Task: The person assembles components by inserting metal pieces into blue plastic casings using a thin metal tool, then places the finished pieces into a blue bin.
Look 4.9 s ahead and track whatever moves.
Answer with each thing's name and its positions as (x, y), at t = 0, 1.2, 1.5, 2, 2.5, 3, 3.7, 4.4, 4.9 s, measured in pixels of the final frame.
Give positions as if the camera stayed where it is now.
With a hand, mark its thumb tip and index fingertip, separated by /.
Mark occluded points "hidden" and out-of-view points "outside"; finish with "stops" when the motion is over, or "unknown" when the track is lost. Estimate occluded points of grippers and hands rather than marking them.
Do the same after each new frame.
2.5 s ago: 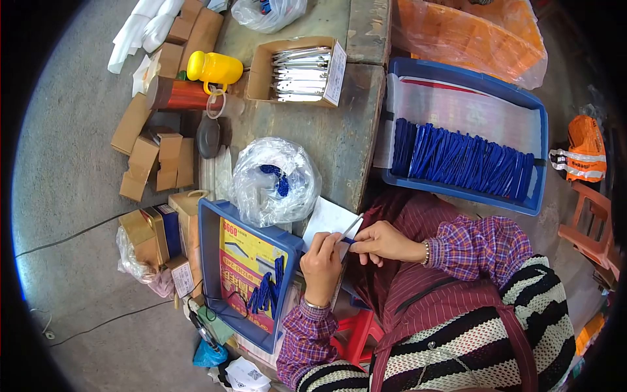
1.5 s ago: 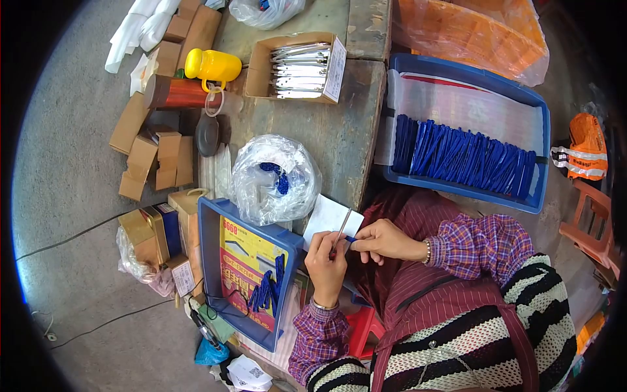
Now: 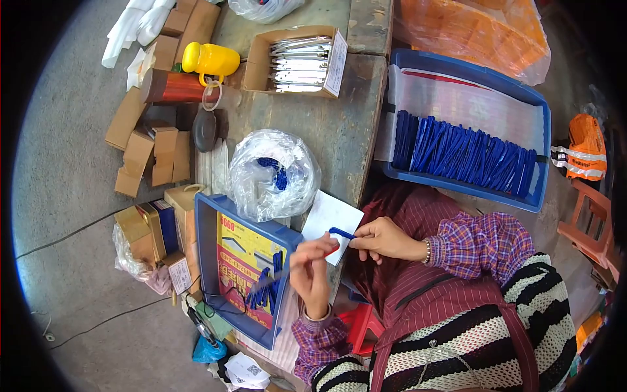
thin metal tool with red handle: (289, 269) (299, 277) (309, 259) (299, 274) (319, 271) (319, 268) (317, 263) (317, 277) (315, 270)
left hand: (318, 256)/(316, 255) (322, 260)/(318, 259) (337, 243)/(334, 238) (323, 254)/(320, 248) (318, 287)/(311, 272) (313, 289)/(310, 275) (304, 286)/(308, 270) (336, 255)/(333, 253) (334, 251)/(332, 248)

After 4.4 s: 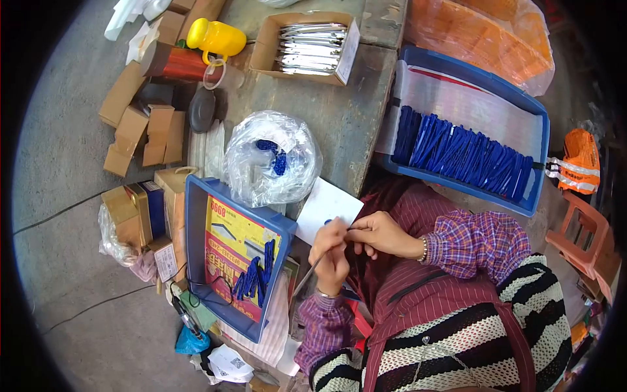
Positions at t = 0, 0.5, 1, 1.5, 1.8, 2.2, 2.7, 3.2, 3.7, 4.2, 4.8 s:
thin metal tool with red handle: (315, 267) (312, 260) (316, 231) (336, 224) (336, 226) (346, 226) (342, 241) (328, 257) (286, 249) (252, 241) (239, 248)
blue plastic casing: (348, 228) (347, 229) (355, 243) (372, 236) (444, 150) hidden hidden hidden hidden hidden hidden
left hand: (335, 245)/(333, 242) (333, 240)/(332, 237) (333, 236)/(331, 230) (353, 234)/(350, 229) (354, 235)/(353, 231) (363, 238)/(361, 232) (350, 253)/(348, 243) (339, 267)/(337, 260) (309, 288)/(305, 283) (269, 256)/(255, 244) (253, 261)/(245, 257)
right hand: (348, 237)/(347, 245) (349, 234)/(348, 243) (363, 248)/(354, 251) (378, 241)/(371, 246) (447, 152)/(440, 149) (449, 143)/(447, 148) (404, 210)/(401, 224) outside outside (350, 289)/(359, 273) (373, 263)/(370, 265)

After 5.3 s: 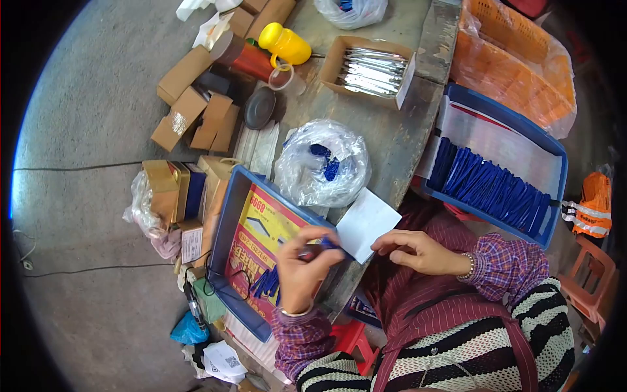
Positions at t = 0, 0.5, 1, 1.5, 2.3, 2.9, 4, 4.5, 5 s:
thin metal tool with red handle: (309, 249) (358, 188) (341, 157) (340, 155) (339, 156) (321, 148) (386, 218) (381, 232) (374, 224)
blue plastic casing: (328, 244) (400, 229) (404, 235) (403, 234) (405, 241) (410, 234) (410, 222) (403, 230) (391, 237)
left hand: (337, 253)/(327, 236) (374, 208)/(373, 198) (332, 175)/(332, 160) (331, 172)/(331, 162) (331, 173)/(329, 167) (328, 165)/(326, 161) (394, 238)/(393, 230) (391, 241)/(390, 234) (375, 234)/(374, 228)
right hand: (392, 257)/(378, 251) (408, 242)/(401, 243) (412, 245)/(403, 246) (412, 242)/(404, 245) (415, 250)/(409, 246) (416, 246)/(410, 243) (410, 234)/(406, 238) (406, 240)/(399, 242) (394, 245)/(389, 249)

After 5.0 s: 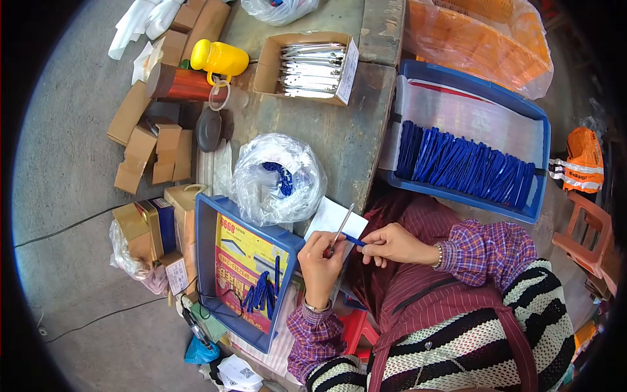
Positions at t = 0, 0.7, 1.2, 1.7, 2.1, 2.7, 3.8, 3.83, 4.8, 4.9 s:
thin metal tool with red handle: (338, 233) (350, 233) (286, 278) (317, 274) (285, 282) (305, 273) (260, 276) (260, 276) (226, 293) (232, 320)
blue plastic casing: (360, 243) (359, 244) (354, 243) (357, 244) (364, 236) (456, 163) hidden hidden hidden hidden
left hand: (341, 243)/(339, 238) (342, 243)/(342, 237) (320, 259)/(320, 259) (337, 259)/(334, 256) (307, 265)/(302, 259) (331, 261)/(326, 256) (271, 286)/(256, 277) (270, 286)/(257, 278) (239, 297)/(234, 293) (240, 301)/(236, 299)
right hand: (364, 250)/(360, 254) (361, 251)/(355, 254) (359, 250)/(355, 253) (355, 253)/(355, 258) (372, 241)/(366, 241) (452, 164)/(453, 168) (425, 184)/(418, 178) (423, 186)/(415, 180) (383, 256)/(373, 257) (370, 270)/(360, 269)

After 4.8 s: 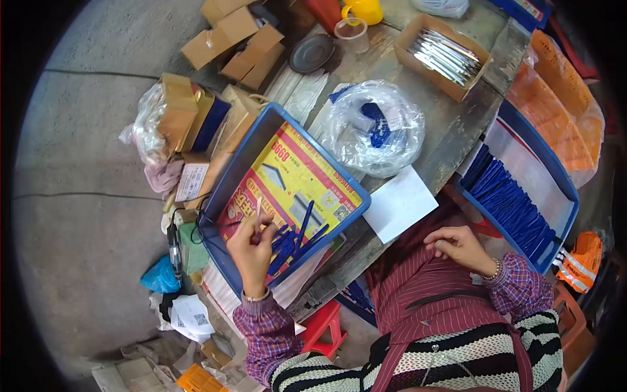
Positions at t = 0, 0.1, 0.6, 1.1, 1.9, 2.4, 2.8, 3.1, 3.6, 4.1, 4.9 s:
thin metal tool with red handle: (258, 219) (269, 250) (344, 178) (396, 130) (385, 156) (390, 187) (398, 196) (400, 198) (386, 201) (395, 205) (413, 206)
blue plastic casing: hidden hidden (459, 209) (451, 229) (448, 231) (446, 236) (446, 236) (441, 239) (422, 226) stops
left hand: (271, 229)/(269, 222) (288, 231)/(290, 226) (405, 184)/(424, 172) (385, 141)/(387, 134) (396, 168)/(399, 165) (402, 198)/(401, 187) (399, 201)/(404, 197) (401, 203)/(406, 200) (410, 220)/(410, 214) (412, 219)/(412, 215) (408, 216)/(411, 211)
right hand: (438, 244)/(427, 242) (427, 251)/(414, 249) (462, 214)/(451, 223) (455, 234)/(444, 240) (449, 240)/(441, 243) (448, 245)/(438, 247) (449, 246)/(439, 248) (445, 249)/(436, 249) (427, 236)/(417, 235) (424, 232)/(414, 230) (423, 232)/(413, 230)

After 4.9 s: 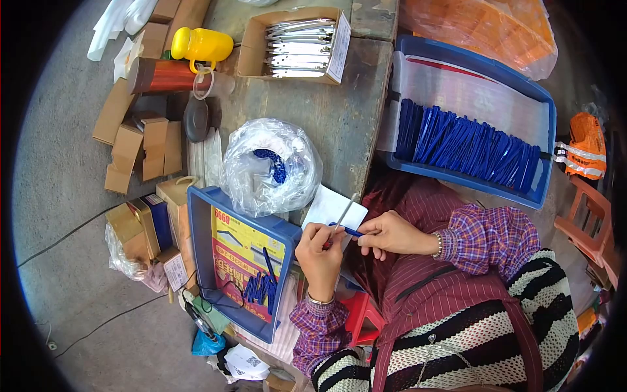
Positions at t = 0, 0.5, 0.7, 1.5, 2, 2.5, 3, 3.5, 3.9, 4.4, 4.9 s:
thin metal tool with red handle: (339, 221) (335, 221) (322, 247) (334, 227) (346, 228) (340, 226) (293, 252) (307, 273) (313, 265) (301, 269) (313, 266)
blue plastic casing: (355, 233) (354, 233) (353, 232) (353, 233) (355, 234) (354, 234) (353, 233) (352, 234) (354, 234) (460, 163) hidden
left hand: (339, 233)/(337, 228) (338, 234)/(336, 227) (339, 238)/(334, 230) (335, 235)/(336, 227) (337, 235)/(338, 230) (335, 235)/(335, 228) (318, 247)/(315, 243) (332, 252)/(328, 249) (341, 246)/(336, 240) (321, 256)/(319, 248) (337, 253)/(334, 246)

